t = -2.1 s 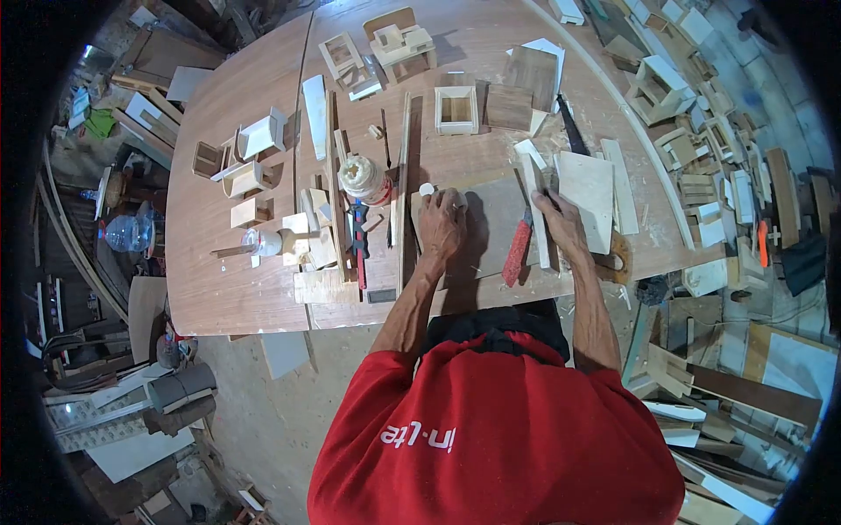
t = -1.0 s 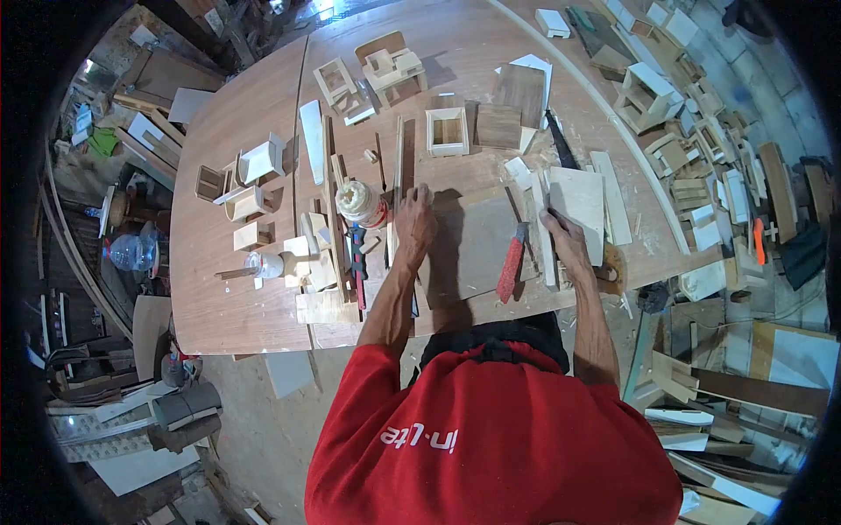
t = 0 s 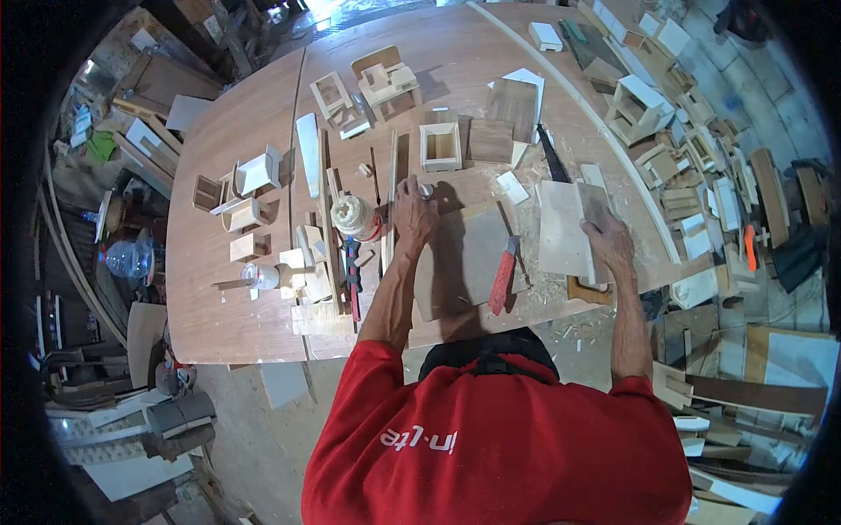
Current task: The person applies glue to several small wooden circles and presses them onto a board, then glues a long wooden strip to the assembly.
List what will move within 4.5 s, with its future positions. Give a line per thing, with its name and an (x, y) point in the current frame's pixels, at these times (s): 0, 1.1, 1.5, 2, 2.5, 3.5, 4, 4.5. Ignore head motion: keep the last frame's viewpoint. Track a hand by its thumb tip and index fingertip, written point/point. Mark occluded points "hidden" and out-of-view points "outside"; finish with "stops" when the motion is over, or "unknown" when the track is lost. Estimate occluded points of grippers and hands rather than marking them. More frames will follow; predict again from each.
long wooden strip: (393, 207) (393, 207) (393, 207) (393, 207) (393, 207) (375, 260) (392, 252) (401, 253)
short wooden plank: (594, 234) (608, 215) stops
left hand: (431, 200)/(413, 175) (420, 205)/(402, 180) (458, 185)/(469, 175) (499, 206)/(506, 201) (451, 226)/(462, 250) (371, 299)/(365, 303) (388, 286)/(373, 284) (394, 277)/(376, 275)
right hand: (584, 222)/(607, 209) (622, 202)/(629, 187) (555, 187)/(547, 182) (545, 206)/(516, 189) (460, 283)/(472, 242) (444, 305)/(449, 302) outside/(353, 509) outside/(358, 517)

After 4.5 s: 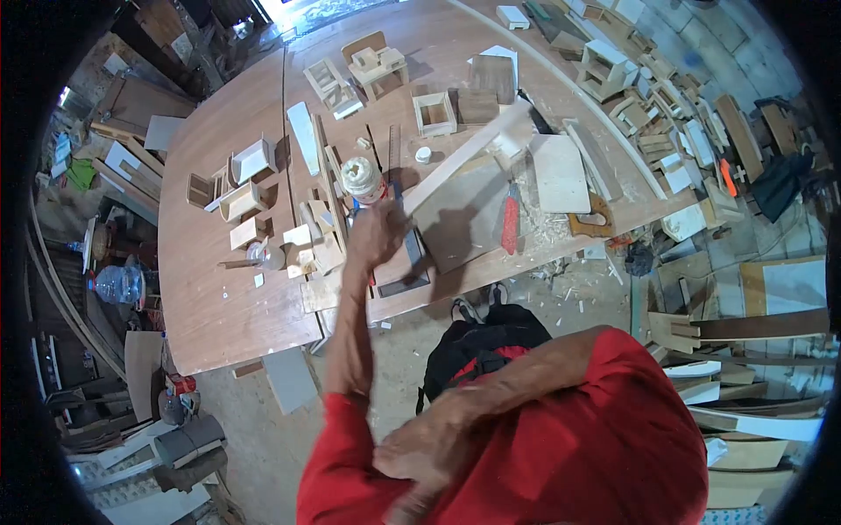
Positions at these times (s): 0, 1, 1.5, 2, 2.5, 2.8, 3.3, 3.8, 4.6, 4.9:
long wooden strip: (418, 197) (467, 222) (469, 210) (488, 210) (523, 222) (527, 223) (516, 227) (485, 236) (425, 253) (427, 252)
red utility knife: (509, 220) (594, 181) (621, 180) stops
left hand: (413, 220)/(395, 222) (456, 255)/(447, 242) (471, 226)/(458, 206) (480, 234)/(476, 226) (511, 257)/(491, 256) (512, 261)/(495, 266) (506, 259)/(493, 257) (484, 250)/(478, 243) (432, 262)/(429, 243) (430, 257)/(425, 235)
right hand: (387, 500)/(420, 474) (588, 196)/(585, 194) (629, 193)/(628, 188) (588, 168)/(590, 151) (582, 169)/(602, 138) (587, 174)/(596, 148) (579, 179)/(585, 160) (556, 178)/(558, 170) (523, 201)/(523, 194) (522, 197)/(521, 184)

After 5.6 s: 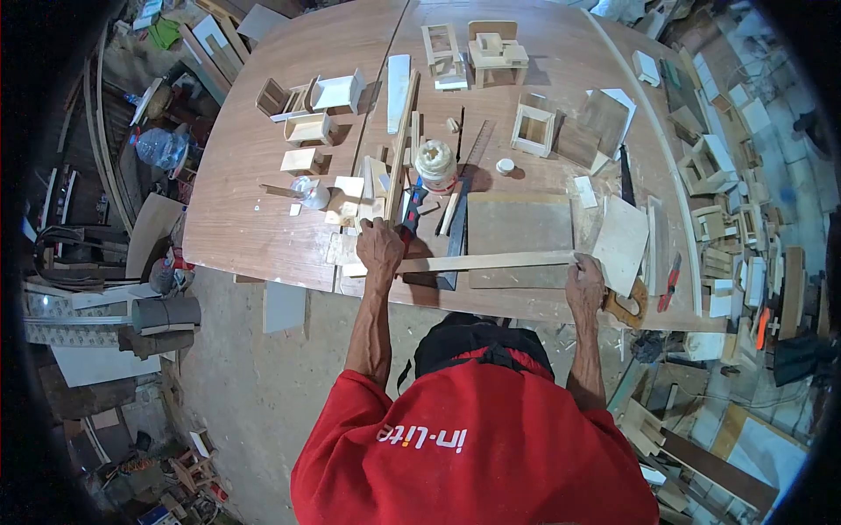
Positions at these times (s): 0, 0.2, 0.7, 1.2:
long wooden strip: (457, 262) (460, 263) (473, 262) (484, 261)
left hand: (389, 230)/(382, 229) (384, 224)/(374, 217) (530, 266)/(534, 249) (535, 265)/(538, 249)
right hand: (575, 267)/(578, 256) (574, 267)/(578, 255) (606, 289)/(613, 277) (615, 298)/(619, 286)

